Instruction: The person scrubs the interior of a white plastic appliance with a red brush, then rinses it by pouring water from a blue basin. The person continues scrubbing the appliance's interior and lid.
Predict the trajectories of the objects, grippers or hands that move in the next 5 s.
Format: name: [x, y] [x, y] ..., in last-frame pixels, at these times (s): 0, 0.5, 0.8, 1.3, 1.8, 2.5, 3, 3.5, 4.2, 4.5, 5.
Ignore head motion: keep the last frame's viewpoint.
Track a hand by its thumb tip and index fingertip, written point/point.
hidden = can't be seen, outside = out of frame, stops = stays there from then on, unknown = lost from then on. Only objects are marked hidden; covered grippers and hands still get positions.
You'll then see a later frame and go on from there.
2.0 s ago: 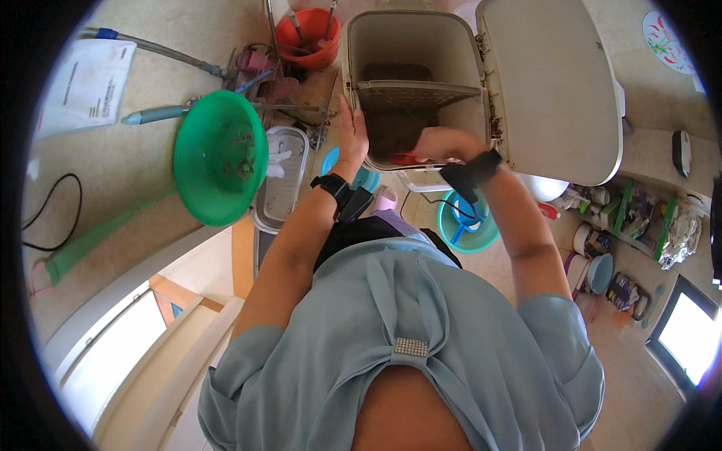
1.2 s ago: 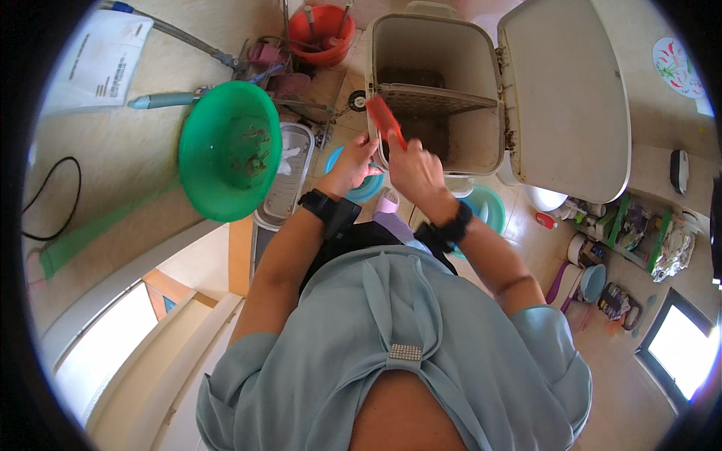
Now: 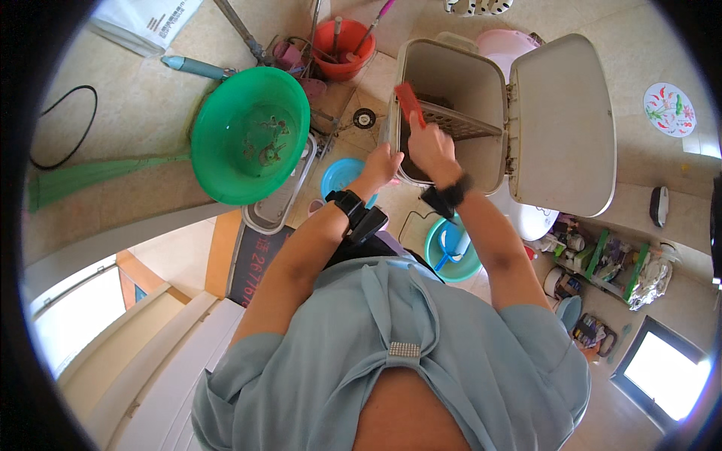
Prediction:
red scrub brush: [410, 104] [406, 91] [408, 65] [410, 93] [517, 143] [472, 158] hidden hidden hidden [409, 177] [434, 182]
left hand: [401, 154]/[394, 157] [403, 159]/[394, 161] [402, 158]/[393, 161] [400, 160]/[393, 160] stops
right hand: [417, 136]/[418, 114] [412, 113]/[415, 104] [411, 83]/[414, 79] [419, 122]/[418, 103] [513, 161]/[518, 154] [481, 168]/[481, 171] [417, 156]/[417, 153] [427, 163]/[432, 161] [447, 179]/[453, 180] [431, 180]/[437, 187] [449, 182]/[458, 190]

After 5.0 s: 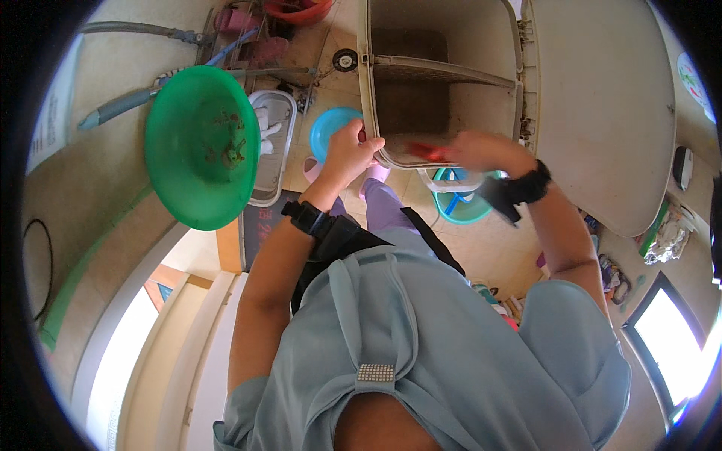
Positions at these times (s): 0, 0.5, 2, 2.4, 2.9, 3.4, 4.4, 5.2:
red scrub brush: [430, 152] [491, 153] [494, 144] [497, 140] [496, 141] [484, 147] hidden hidden
left hand: [382, 140]/[375, 136] [382, 140]/[374, 136] [395, 138]/[384, 128] [404, 141]/[389, 136] [404, 144]/[389, 136] [397, 138]/[384, 132] [399, 145]/[384, 140] [398, 151]/[385, 146]
right hand: [449, 154]/[461, 159] [508, 188]/[507, 172] [501, 152]/[513, 151] [515, 147]/[521, 149] [510, 144]/[513, 136] [499, 142]/[502, 149] [461, 144]/[464, 134] [456, 127]/[460, 125]

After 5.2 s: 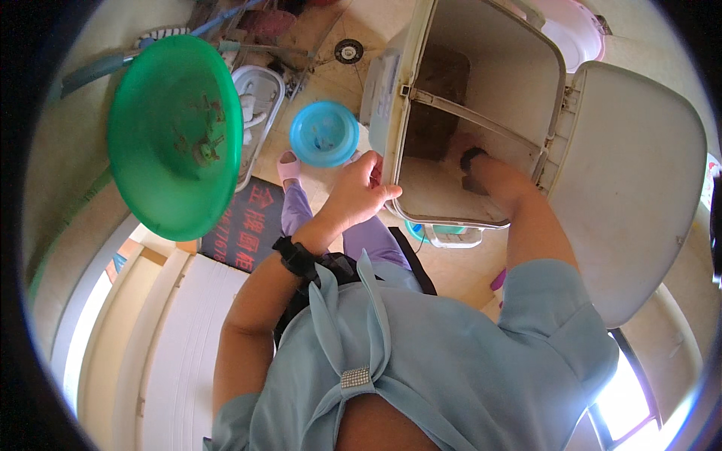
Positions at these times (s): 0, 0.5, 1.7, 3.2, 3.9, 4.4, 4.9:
red scrub brush: hidden hidden [426, 199] [452, 223] [475, 231] [474, 223] [511, 225]
white plastic lidded bin with divider: [476, 117] [474, 117] [473, 119] [476, 125] [485, 133] [490, 142] [491, 136]
left hand: [397, 188]/[382, 178] [392, 184]/[379, 171] [392, 183]/[383, 170] [398, 158]/[391, 151] [404, 192]/[408, 185] [424, 203]/[418, 196] [422, 194]/[423, 191]
right hand: [451, 156]/[455, 153] [397, 164]/[404, 169] [438, 213]/[442, 219] [418, 247]/[447, 235] [454, 240]/[466, 228] [455, 232]/[464, 215] [493, 226]/[501, 217]

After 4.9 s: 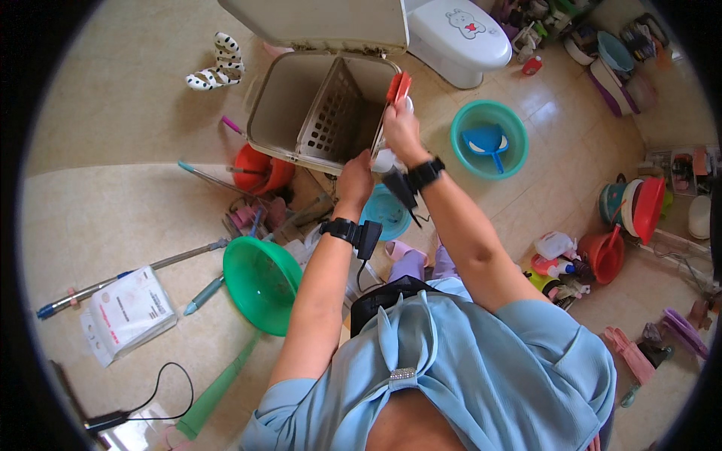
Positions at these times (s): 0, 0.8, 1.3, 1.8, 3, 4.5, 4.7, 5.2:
red scrub brush: [398, 91] [409, 85] [407, 77] [335, 40] [386, 67] [368, 153] [374, 141] [387, 127]
left hand: [368, 162]/[368, 161] [363, 170]/[365, 163] [367, 168]/[369, 159] [373, 167]/[373, 164] [377, 166]/[378, 161] [368, 172]/[358, 174] [375, 170]/[366, 168] [307, 155]/[302, 148]
right hand: [390, 111]/[395, 100] [413, 97]/[415, 99] [429, 102]/[417, 84] [353, 38]/[341, 25] [415, 80]/[400, 64] [394, 172]/[380, 151] [401, 161]/[387, 141] [413, 156]/[401, 129]

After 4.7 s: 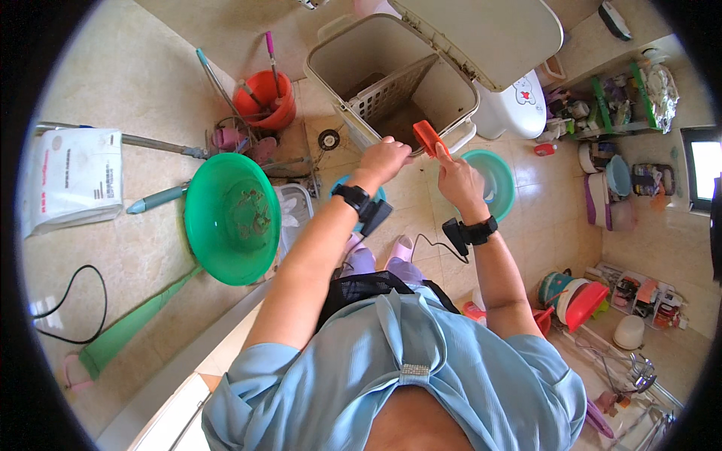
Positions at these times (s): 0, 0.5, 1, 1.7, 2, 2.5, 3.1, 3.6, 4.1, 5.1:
red scrub brush: [429, 139] [441, 134] [464, 93] [462, 84] [444, 42] [458, 66] [443, 55] [423, 38] [397, 37] [409, 62]
left hand: [409, 162]/[401, 156] [348, 112]/[348, 103] [404, 137]/[393, 126] [410, 146]/[391, 142] [412, 148]/[394, 144] [410, 146]/[393, 143] [408, 146]/[393, 144] stops
right hand: [442, 169]/[439, 146] [448, 170]/[452, 142] [474, 109]/[475, 106] [472, 80]/[477, 78] [461, 56]/[467, 55] [466, 67]/[470, 69] [454, 59]/[461, 62] [418, 31]/[423, 30] [412, 26]/[412, 27] [407, 56]/[411, 54]

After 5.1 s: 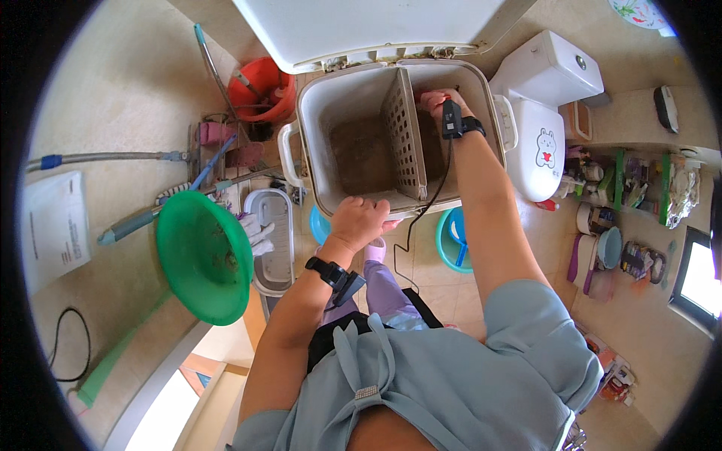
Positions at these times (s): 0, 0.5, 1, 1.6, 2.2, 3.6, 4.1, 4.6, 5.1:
red scrub brush: [431, 100] [422, 101] [428, 112] [455, 126] [482, 141] [489, 188] [470, 189] [455, 190] hidden
right hand: [430, 92]/[436, 91] [425, 91]/[432, 93] [420, 105]/[423, 111] [463, 132]/[467, 131] [487, 150]/[496, 149] [498, 189]/[510, 190] [461, 193]/[470, 188] [457, 193]/[467, 190] [446, 139]/[451, 133]

